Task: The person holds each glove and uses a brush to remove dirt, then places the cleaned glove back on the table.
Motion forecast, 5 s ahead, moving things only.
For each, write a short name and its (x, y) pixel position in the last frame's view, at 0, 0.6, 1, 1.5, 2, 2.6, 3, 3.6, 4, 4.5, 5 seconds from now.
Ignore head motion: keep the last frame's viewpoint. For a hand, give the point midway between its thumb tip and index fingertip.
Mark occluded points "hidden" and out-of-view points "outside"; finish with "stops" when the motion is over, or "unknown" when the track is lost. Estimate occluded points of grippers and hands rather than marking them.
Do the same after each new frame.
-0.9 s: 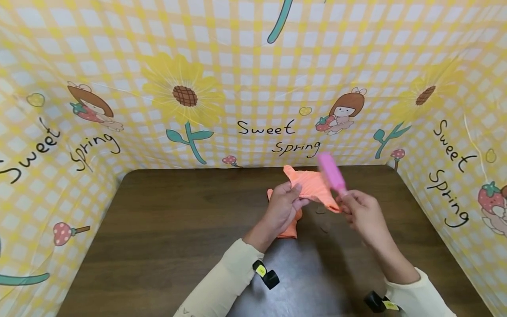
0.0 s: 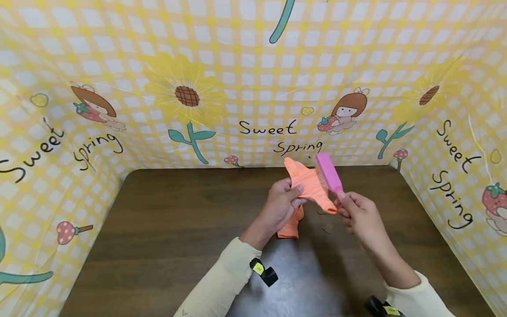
pink cleaning brush: (333, 180) (324, 186) (329, 181) (339, 182) (327, 183) (339, 182) (317, 187) (356, 171) (318, 188) (324, 184) (347, 176)
right hand: (326, 199) (323, 206) (324, 201) (333, 201) (322, 202) (335, 201) (315, 207) (343, 190) (315, 208) (322, 202) (338, 193)

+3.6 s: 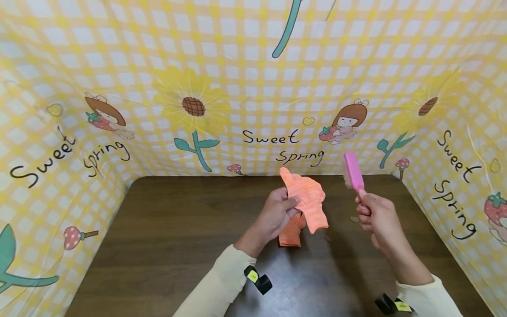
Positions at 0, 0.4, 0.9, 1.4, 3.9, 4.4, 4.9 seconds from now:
orange knit glove: (307, 196) (306, 198) (305, 197) (304, 196) (307, 208) (308, 213) (311, 213)
pink cleaning brush: (356, 179) (320, 195) (325, 191) (348, 184) hidden (318, 178) (331, 186)
left hand: (292, 191) (294, 191) (294, 194) (290, 189) (281, 192) (295, 203) (296, 201)
right hand: (345, 197) (317, 215) (324, 209) (340, 200) unknown

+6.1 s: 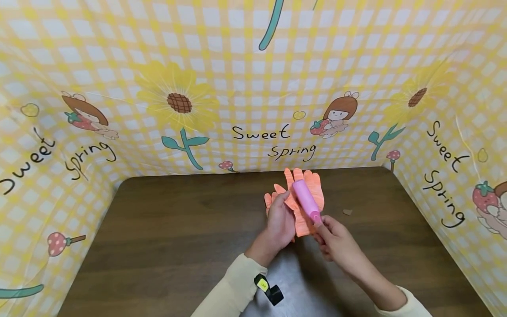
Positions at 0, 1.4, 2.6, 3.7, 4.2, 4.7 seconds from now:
pink cleaning brush: (310, 206) (332, 200) (314, 206) (327, 205) (317, 204) (329, 203)
brown dirt clump: hidden (300, 201) hidden (312, 202) hidden hidden
left hand: (283, 188) (284, 191) (293, 193) (294, 194) (297, 194) (291, 193)
right hand: (304, 226) (320, 216) (308, 223) (319, 221) (310, 222) (320, 219)

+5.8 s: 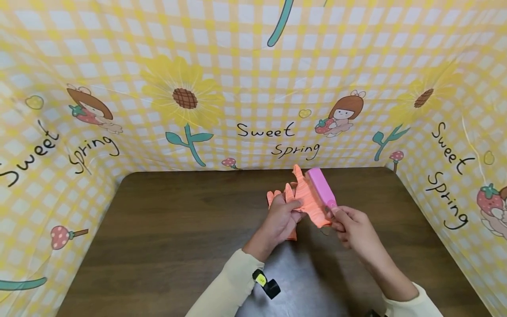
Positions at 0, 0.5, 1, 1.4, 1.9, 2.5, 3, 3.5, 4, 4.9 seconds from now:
orange knit glove: (311, 199) (305, 199) (307, 197) (302, 194) (306, 194) (300, 191) (305, 192) (299, 189) stops
pink cleaning brush: (326, 194) (351, 187) (320, 193) (357, 178) (321, 189) (340, 183) (321, 186) (351, 177) (317, 187) (336, 184)
left hand: (295, 192) (291, 193) (294, 190) (288, 188) (292, 187) (287, 187) (290, 187) (284, 185) stops
right hand: (320, 214) (337, 206) (315, 212) (341, 198) (316, 209) (332, 202) (317, 207) (340, 197) (315, 207) (332, 204)

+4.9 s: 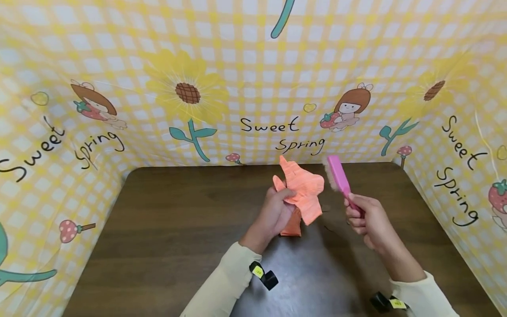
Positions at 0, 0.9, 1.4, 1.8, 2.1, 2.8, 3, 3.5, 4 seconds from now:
orange knit glove: (303, 187) (298, 187) (299, 189) (303, 188) (304, 187) (258, 195) (252, 201) (251, 207) (251, 207)
pink cleaning brush: (341, 180) (356, 176) (310, 192) (318, 185) (324, 183) (352, 189) (353, 194) (355, 200) (370, 200)
left hand: (289, 182) (286, 179) (289, 174) (292, 181) (290, 182) (240, 179) (231, 185) (233, 191) (234, 191)
right hand: (337, 200) (346, 194) (310, 212) (318, 205) (323, 202) (343, 205) (344, 208) (345, 211) (365, 209)

